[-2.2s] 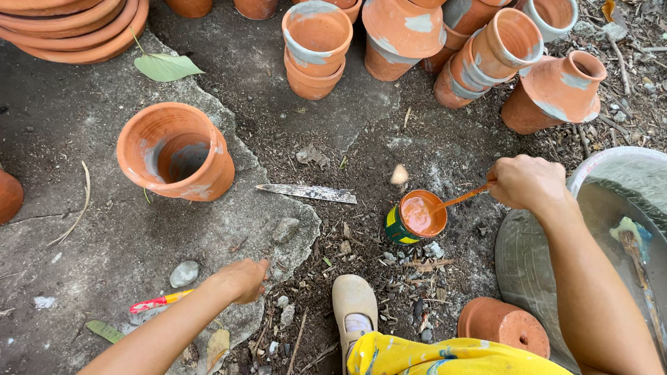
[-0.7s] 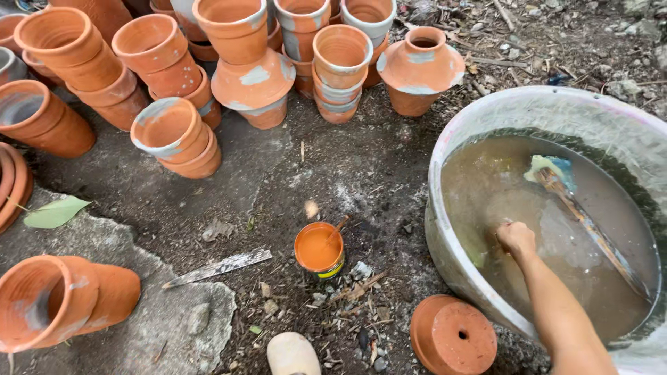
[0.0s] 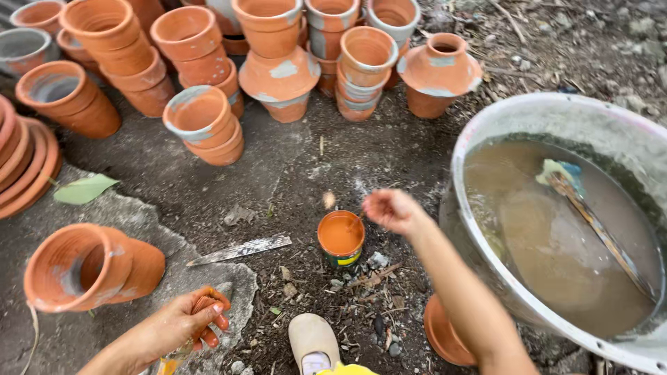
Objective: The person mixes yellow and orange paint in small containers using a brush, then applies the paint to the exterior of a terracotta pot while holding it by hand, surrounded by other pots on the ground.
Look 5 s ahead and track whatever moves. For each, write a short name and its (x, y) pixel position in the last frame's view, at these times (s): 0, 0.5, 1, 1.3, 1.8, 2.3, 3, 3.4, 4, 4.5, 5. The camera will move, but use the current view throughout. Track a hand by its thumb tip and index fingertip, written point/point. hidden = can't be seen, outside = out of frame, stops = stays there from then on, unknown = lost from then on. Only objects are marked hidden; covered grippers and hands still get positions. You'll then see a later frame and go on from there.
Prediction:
paint-coated wooden stirring stick: (355, 222) (355, 222) (355, 222) (355, 222) (355, 219) (350, 233) (343, 235) (340, 228) stops
paintbrush with yellow and red handle: (172, 359) outside outside outside outside outside outside stops
left hand: (224, 307)/(226, 312) (193, 331)/(195, 335) (187, 339)/(190, 347) (198, 335)/(203, 341) (229, 371)/outside outside outside outside stops
right hand: (377, 191)/(372, 196) (473, 174)/(474, 173) (494, 191)/(495, 201) (369, 197)/(362, 206) (373, 216)/(369, 200) (371, 226)/(372, 225) (359, 225)/(355, 222) (358, 223)/(361, 217) (357, 222)/(360, 219) (357, 225)/(360, 217) (361, 227)/(365, 221)

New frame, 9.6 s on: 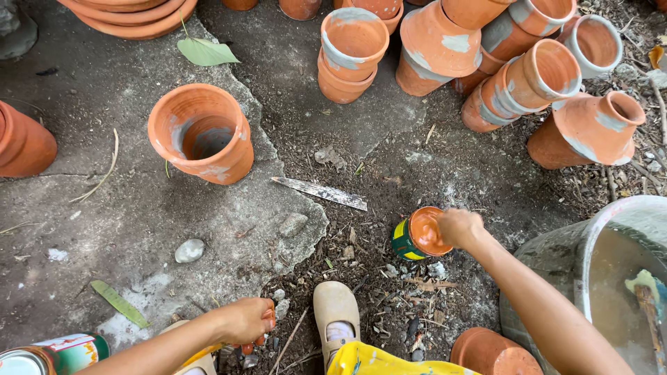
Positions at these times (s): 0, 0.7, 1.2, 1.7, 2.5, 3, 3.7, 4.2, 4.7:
paintbrush with yellow and red handle: (211, 349) (208, 339) (329, 277) (498, 231) (460, 228) (476, 236) (513, 251) (289, 170) (253, 235)
terracotta pot with grey patches: (201, 134) (201, 134) (201, 134) (201, 134) (201, 134) (203, 132) (210, 172) (232, 181) (223, 182)
left hand: (270, 322)/(266, 326) (285, 290)/(271, 304) (320, 196)/(337, 222) (288, 269)/(290, 229) (222, 179)/(210, 155) (229, 164)/(209, 145) (183, 144)/(183, 136) (204, 150)/(205, 151) (195, 156)/(193, 156)
right hand: (445, 224)/(447, 220) (451, 202)/(467, 192) (333, 289)/(315, 291) (487, 229)/(492, 223) (449, 228)/(453, 225) (479, 234)/(479, 231) (531, 247)/(521, 244) (280, 172)/(285, 163) (245, 237)/(238, 229)

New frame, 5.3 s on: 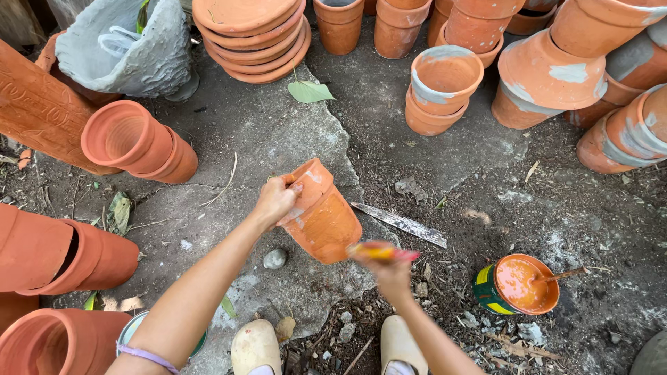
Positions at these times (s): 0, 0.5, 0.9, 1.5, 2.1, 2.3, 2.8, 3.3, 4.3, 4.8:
paintbrush with yellow and red handle: (377, 253) (379, 237) (305, 282) (322, 259) (373, 217) (360, 232) (371, 225) (371, 222) (601, 304) (648, 332)
left hand: (300, 184)/(299, 183) (299, 186)/(299, 184) (303, 186)/(305, 186) (290, 174)/(321, 202) (290, 177)/(321, 200) (286, 170)/(314, 187) (302, 168)/(321, 175) (313, 237)/(323, 213) (321, 225)/(324, 210) (317, 194)/(313, 187)
right hand: (360, 258)/(359, 251) (365, 241)/(364, 232) (311, 272)/(300, 266) (322, 249)/(314, 242) (352, 224)/(355, 214) (353, 230)/(353, 219) (367, 220)/(371, 212) (364, 219)/(368, 215) (588, 293)/(595, 290) (634, 316)/(642, 318)

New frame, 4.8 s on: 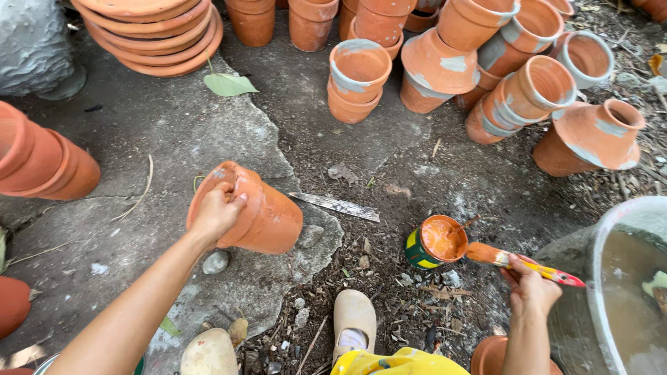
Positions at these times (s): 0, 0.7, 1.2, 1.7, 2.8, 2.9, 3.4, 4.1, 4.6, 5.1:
paintbrush with yellow and red handle: (523, 265) (324, 209) (324, 211) (254, 268) (260, 221) (284, 176) (285, 214) (316, 214) (321, 205) (276, 169)
terracotta pot with grey patches: (247, 210) (242, 213) (242, 213) (235, 213) (230, 228) (236, 227) (234, 229) (234, 219) (239, 215) (244, 215)
left hand: (245, 195)/(240, 189) (222, 172)/(228, 185) (221, 171)/(228, 183) (202, 167)/(222, 175) (186, 177)/(226, 201) (189, 179)/(226, 203) (185, 179)/(223, 197) (198, 177)/(213, 185) (203, 178)/(223, 186) (204, 178)/(235, 190)
right hand: (514, 255)/(518, 255) (308, 205)/(314, 200) (312, 205)/(317, 200) (247, 266)/(245, 257) (242, 229)/(247, 220) (264, 187)/(269, 176) (264, 226)/(266, 216) (305, 226)/(305, 218) (304, 217)/(303, 208) (259, 183)/(261, 172)

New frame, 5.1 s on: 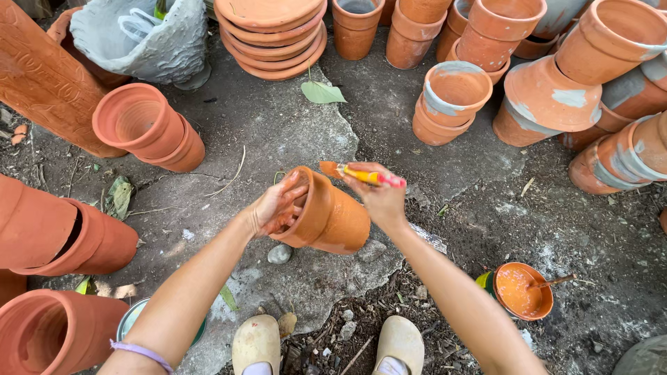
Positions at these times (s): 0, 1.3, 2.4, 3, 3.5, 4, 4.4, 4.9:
paintbrush with yellow and red handle: (362, 175) (339, 268) (386, 226) (438, 249) (546, 288) (600, 330) (636, 342) (379, 219)
terracotta pot with grey patches: (321, 213) (323, 198) (319, 227) (330, 226) (327, 222) (325, 211) (325, 213) (326, 217)
left hand: (295, 172)/(316, 187) (315, 183)/(324, 191) (288, 166)/(321, 190) (321, 185)/(331, 201) (319, 179)/(331, 193) (321, 187)/(318, 183) (318, 183)/(316, 181) (306, 191)/(315, 193)
right hand: (343, 186)/(346, 175) (336, 262)/(333, 255) (374, 222)/(377, 216) (429, 247)/(435, 242) (536, 286)/(544, 282) (588, 319)/(595, 318) (614, 325)/(624, 324) (363, 228)/(367, 217)

